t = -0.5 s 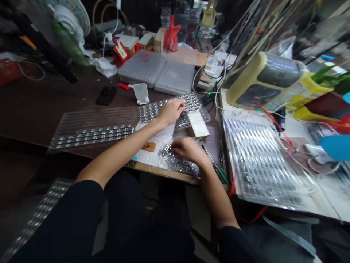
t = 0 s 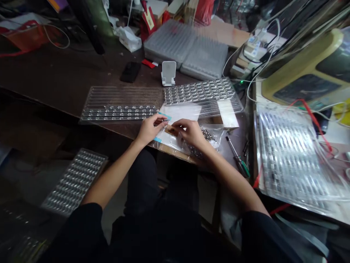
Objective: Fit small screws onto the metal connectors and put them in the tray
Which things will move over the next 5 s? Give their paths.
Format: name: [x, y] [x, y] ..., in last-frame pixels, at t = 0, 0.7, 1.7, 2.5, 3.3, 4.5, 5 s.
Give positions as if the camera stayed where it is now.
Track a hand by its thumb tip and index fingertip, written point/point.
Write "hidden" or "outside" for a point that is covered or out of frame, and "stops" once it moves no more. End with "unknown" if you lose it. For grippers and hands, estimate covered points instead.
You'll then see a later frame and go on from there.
small metal connector: [165, 120] [172, 128] [172, 129] [167, 121] [178, 128] [154, 106] hidden
left hand: [168, 121]/[167, 118] [172, 128]/[171, 127] [171, 128]/[171, 127] [166, 121]/[166, 119] [178, 129]/[176, 129] [153, 105]/[154, 106] [161, 101]/[163, 101]
right hand: [177, 128]/[171, 128] [195, 131]/[190, 133] [185, 126]/[180, 127] [173, 131]/[171, 132] [195, 121]/[188, 121] [196, 124]/[188, 123] [197, 138]/[195, 137]

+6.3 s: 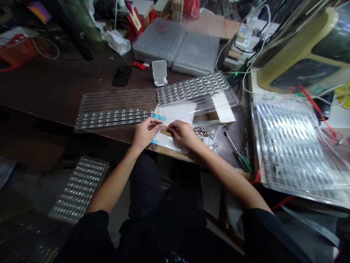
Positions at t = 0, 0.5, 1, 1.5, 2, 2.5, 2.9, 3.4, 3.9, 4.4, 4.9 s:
small metal connector: [161, 124] [167, 129] [167, 130] [168, 131] [160, 123] [169, 125] [174, 130] stops
left hand: [162, 125]/[160, 122] [167, 129]/[167, 127] [167, 129]/[167, 128] [167, 131]/[168, 129] [159, 124]/[160, 122] [168, 125]/[168, 124] [174, 129]/[173, 128] stops
right hand: [170, 129]/[166, 131] [187, 129]/[183, 131] [196, 136]/[193, 138] [182, 128]/[178, 130] [170, 130]/[167, 131] [177, 125]/[172, 123] [184, 123]/[179, 124] stops

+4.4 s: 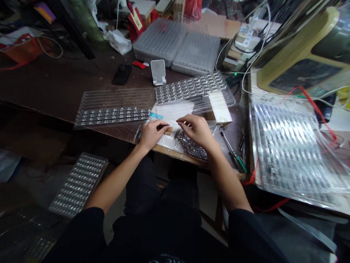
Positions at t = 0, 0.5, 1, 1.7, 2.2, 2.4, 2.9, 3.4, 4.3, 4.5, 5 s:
small metal connector: [170, 126] [171, 127] [171, 127] [162, 118] [164, 120] [149, 107] [143, 106] [145, 104] hidden hidden hidden
small metal connector: hidden hidden hidden hidden hidden hidden hidden hidden hidden [203, 92] [140, 100]
left hand: [169, 126]/[169, 125] [169, 126]/[169, 125] [170, 127]/[169, 126] [160, 117]/[158, 121] [161, 118]/[159, 122] [148, 109]/[148, 106] [141, 105]/[142, 106] [146, 101]/[146, 101] [207, 94]/[209, 92] [199, 93]/[202, 93] [137, 100]/[137, 100]
right hand: [179, 122]/[175, 123] [179, 122]/[175, 124] [178, 123]/[175, 124] [178, 124]/[174, 125] [178, 124]/[174, 126] [180, 126]/[176, 129] [185, 129]/[180, 132] [189, 136]/[187, 134] [187, 135]/[185, 135] [186, 133]/[184, 134] [184, 133]/[182, 134]

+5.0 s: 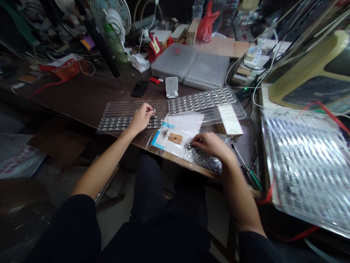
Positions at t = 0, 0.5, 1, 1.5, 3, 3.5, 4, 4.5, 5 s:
small metal connector: [154, 111] [157, 114] [153, 113] [169, 132] [174, 138] [175, 138] [170, 133] stops
left hand: [152, 111]/[152, 111] [155, 114]/[154, 113] [151, 113]/[151, 112] [169, 133]/[169, 130] [174, 138]/[174, 137] [173, 137]/[173, 136] [168, 133]/[169, 132] stops
right hand: [194, 143]/[191, 144] [194, 143]/[191, 144] [191, 138]/[187, 138] [179, 136]/[174, 137] [207, 153]/[204, 148] [206, 151]/[203, 152] [199, 145]/[196, 147] [178, 138]/[174, 138] [208, 142]/[209, 141]

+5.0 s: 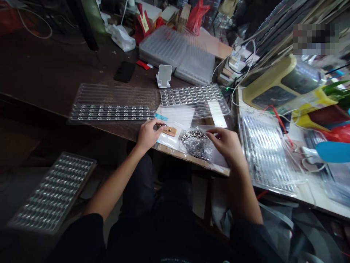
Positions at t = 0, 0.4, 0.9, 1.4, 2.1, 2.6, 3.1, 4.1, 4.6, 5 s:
small metal connector: [163, 126] [163, 126] [163, 126] [173, 128] [175, 130] [153, 107] [162, 104] hidden hidden hidden
small metal connector: hidden hidden hidden hidden hidden hidden hidden [161, 117] [169, 128] [170, 130]
left hand: [163, 126]/[163, 125] [163, 126]/[163, 125] [164, 126]/[164, 125] [173, 128]/[172, 127] [173, 130]/[173, 129] [152, 105]/[152, 106] [160, 102]/[161, 103] [162, 118]/[161, 116] [167, 127]/[168, 126] [168, 130]/[169, 128]
right hand: [202, 135]/[202, 133] [209, 142]/[210, 144] [212, 146]/[212, 142] [201, 157]/[198, 156] [196, 134]/[191, 135] [193, 140]/[191, 141] [193, 133]/[188, 134] [171, 131]/[168, 131] [186, 132]/[182, 133] [193, 138]/[189, 138]

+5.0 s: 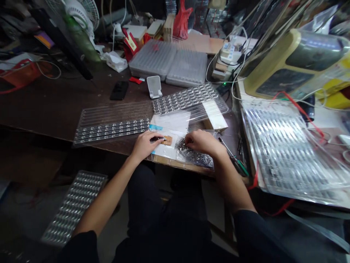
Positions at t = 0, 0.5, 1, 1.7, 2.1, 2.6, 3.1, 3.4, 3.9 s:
small metal connector: [164, 139] [164, 138] [164, 139] [157, 133] [169, 138] [170, 138] [145, 114] stops
left hand: [163, 139]/[163, 137] [162, 138]/[163, 136] [164, 139]/[165, 138] [155, 132]/[156, 130] [169, 138]/[169, 137] [168, 138]/[169, 138] [144, 116]/[144, 114] stops
right hand: [190, 144]/[186, 144] [186, 141]/[184, 141] [174, 137]/[169, 138] [167, 141]/[163, 142] [186, 134]/[181, 135] [190, 144]/[186, 140] stops

